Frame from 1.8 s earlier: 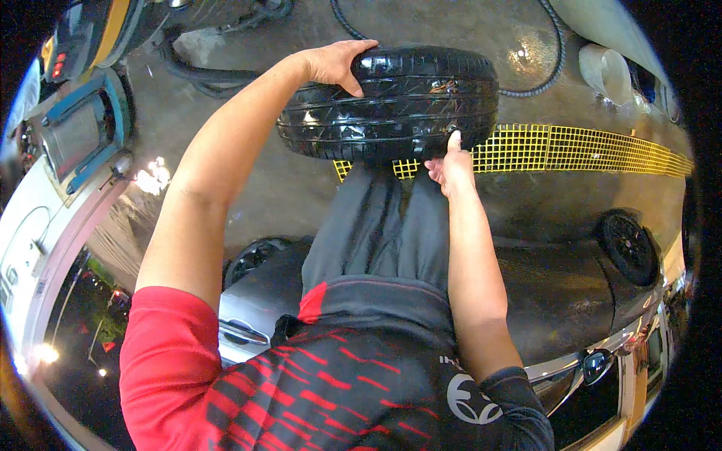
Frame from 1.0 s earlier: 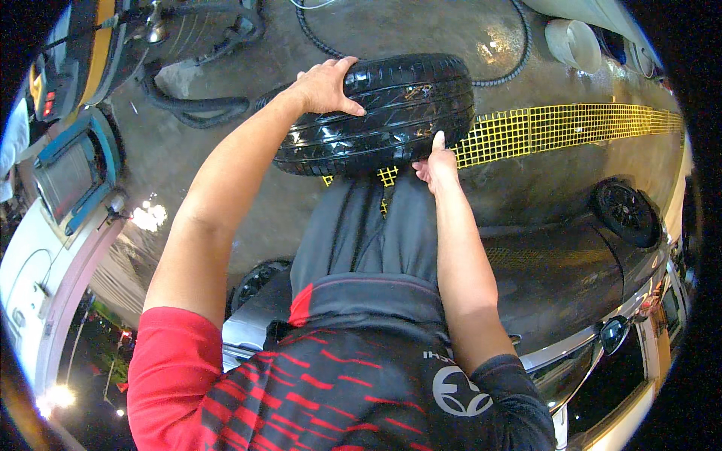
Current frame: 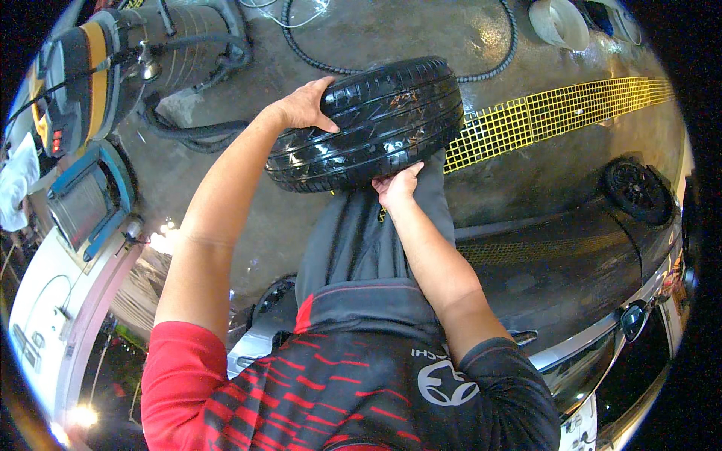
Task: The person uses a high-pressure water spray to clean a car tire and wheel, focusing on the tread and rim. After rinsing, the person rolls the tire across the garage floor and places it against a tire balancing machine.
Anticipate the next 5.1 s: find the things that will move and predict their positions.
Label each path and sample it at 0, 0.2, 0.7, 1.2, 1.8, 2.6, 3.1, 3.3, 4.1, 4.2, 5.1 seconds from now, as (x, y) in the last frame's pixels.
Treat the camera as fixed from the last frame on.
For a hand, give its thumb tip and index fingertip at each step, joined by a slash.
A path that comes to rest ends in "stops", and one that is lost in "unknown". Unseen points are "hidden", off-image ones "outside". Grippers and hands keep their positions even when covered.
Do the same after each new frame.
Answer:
black car tire on alloy wheel: (367, 125) (367, 124) (348, 100) (338, 85) (328, 99) (404, 126) (469, 113) (538, 122) (615, 161) (614, 161) (628, 160)
left hand: (335, 131)/(333, 77) (338, 129)/(331, 77) (318, 96)/(303, 55) (304, 71)/(292, 37) (315, 85)/(298, 46) (367, 140)/(350, 89) (465, 101)/(442, 68) (541, 115)/(526, 78) (611, 160)/(610, 130) (612, 161)/(610, 132) (630, 160)/(626, 125)
right hand: (421, 160)/(390, 153) (422, 161)/(390, 154) (413, 135)/(378, 131) (401, 113)/(370, 124) (334, 100)/(334, 86) (423, 158)/(403, 144) (484, 145)/(471, 125) (535, 161)/(529, 138) (616, 186)/(605, 189) (617, 185)/(606, 191) (633, 180)/(618, 184)

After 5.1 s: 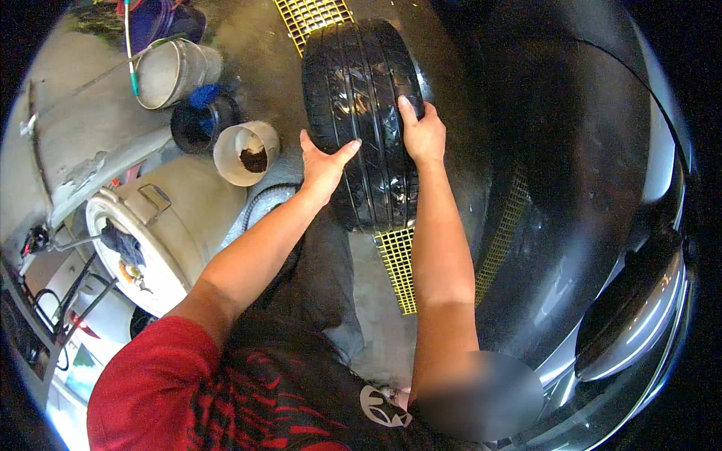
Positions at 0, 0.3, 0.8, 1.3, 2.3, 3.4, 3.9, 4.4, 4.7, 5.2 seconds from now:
black car tire on alloy wheel: (364, 122) (365, 109) (360, 84) (353, 64) hidden hidden hidden hidden hidden hidden
left hand: (355, 144)/(305, 132) (360, 128)/(320, 120) (353, 101)/(314, 94) (336, 76)/(304, 75) unknown
right hand: (400, 98)/(427, 104) (402, 85)/(428, 96) (399, 58)/(424, 74) (410, 48)/(397, 75) unknown

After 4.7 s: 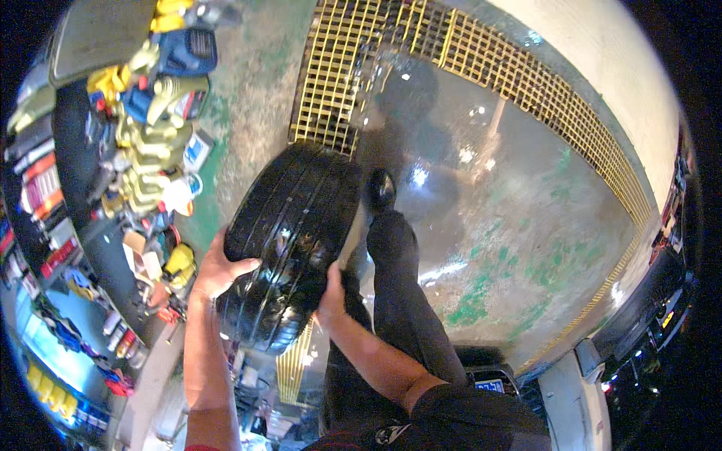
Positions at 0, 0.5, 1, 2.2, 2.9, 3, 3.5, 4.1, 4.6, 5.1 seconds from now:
black car tire on alloy wheel: (289, 246) outside outside hidden hidden hidden hidden hidden hidden hidden
left hand: (259, 264)/(233, 228) (432, 32)/outside outside unknown
right hand: (334, 261)/(309, 259) (517, 93)/(499, 77) outside unknown

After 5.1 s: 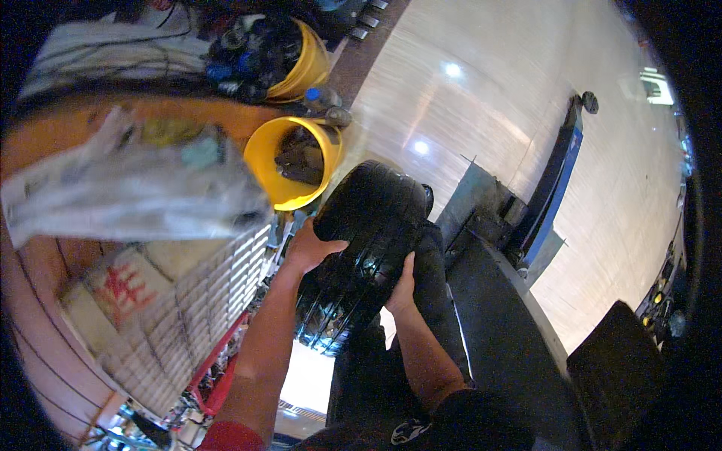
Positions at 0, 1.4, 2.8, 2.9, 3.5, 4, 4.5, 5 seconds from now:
black car tire on alloy wheel: (359, 254) (527, 3) outside outside outside outside outside outside
left hand: (342, 244)/(320, 218) outside outside outside outside outside/(517, 12) outside/(522, 5) outside/(520, 8)
right hand: (411, 252)/(387, 245) (568, 15)/(576, 26) outside outside outside outside outside outside

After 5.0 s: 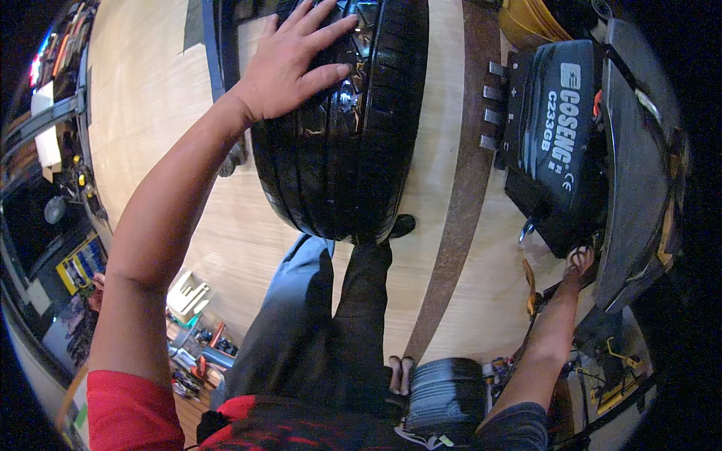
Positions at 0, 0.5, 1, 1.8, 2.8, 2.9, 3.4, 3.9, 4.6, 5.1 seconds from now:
black car tire on alloy wheel: (341, 113) (331, 114) (327, 113) (322, 120) (301, 121) (299, 118) (300, 118) (307, 123) (309, 125) (304, 129)
small white chalk piece: hidden hidden (333, 105) (348, 133) (337, 133) (321, 136) (294, 133) (303, 127) (296, 136) (297, 142)
left hand: (343, 74)/(350, 17) (324, 44)/(334, 13) (317, 44)/(333, 16) (314, 52)/(329, 21) (276, 76)/(270, 41) (264, 82)/(259, 46) (215, 78)/(215, 55) (271, 38)/(258, 11) (268, 44)/(264, 23) (263, 55)/(259, 32)
right hand: (594, 250)/(592, 250) (528, 239)/(527, 236) (339, 107)/(343, 99) (349, 131)/(361, 134) (346, 136)/(353, 133) (324, 138)/(333, 137) (295, 135)/(299, 131) (303, 128)/(307, 124) (300, 138)/(304, 131) (297, 145)/(301, 140)

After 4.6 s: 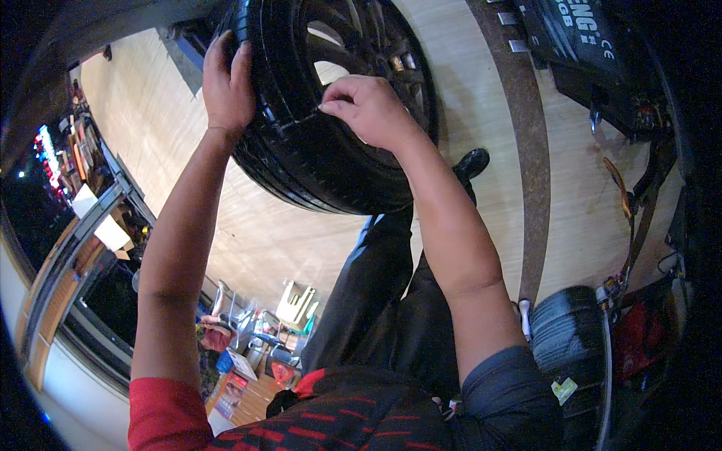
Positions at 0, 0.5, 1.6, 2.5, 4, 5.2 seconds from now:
black car tire on alloy wheel: (329, 92) (326, 99) (334, 100) (343, 91) (307, 105) (292, 86)
small white chalk piece: (320, 107) (325, 113) (537, 133) hidden hidden hidden
red-handled valve core tool: hidden hidden hidden hidden (398, 73) (347, 48)
left hand: (244, 43)/(232, 30) (246, 54)/(232, 39) (239, 70)/(223, 52) (230, 74)/(216, 56) (316, 37)/(266, 6) (228, 142)/(243, 137)
right hand: (324, 107)/(326, 100) (325, 115)/(328, 109) (537, 135)/(539, 134) (640, 123)/(641, 117) (388, 77)/(385, 79) (331, 61)/(327, 64)

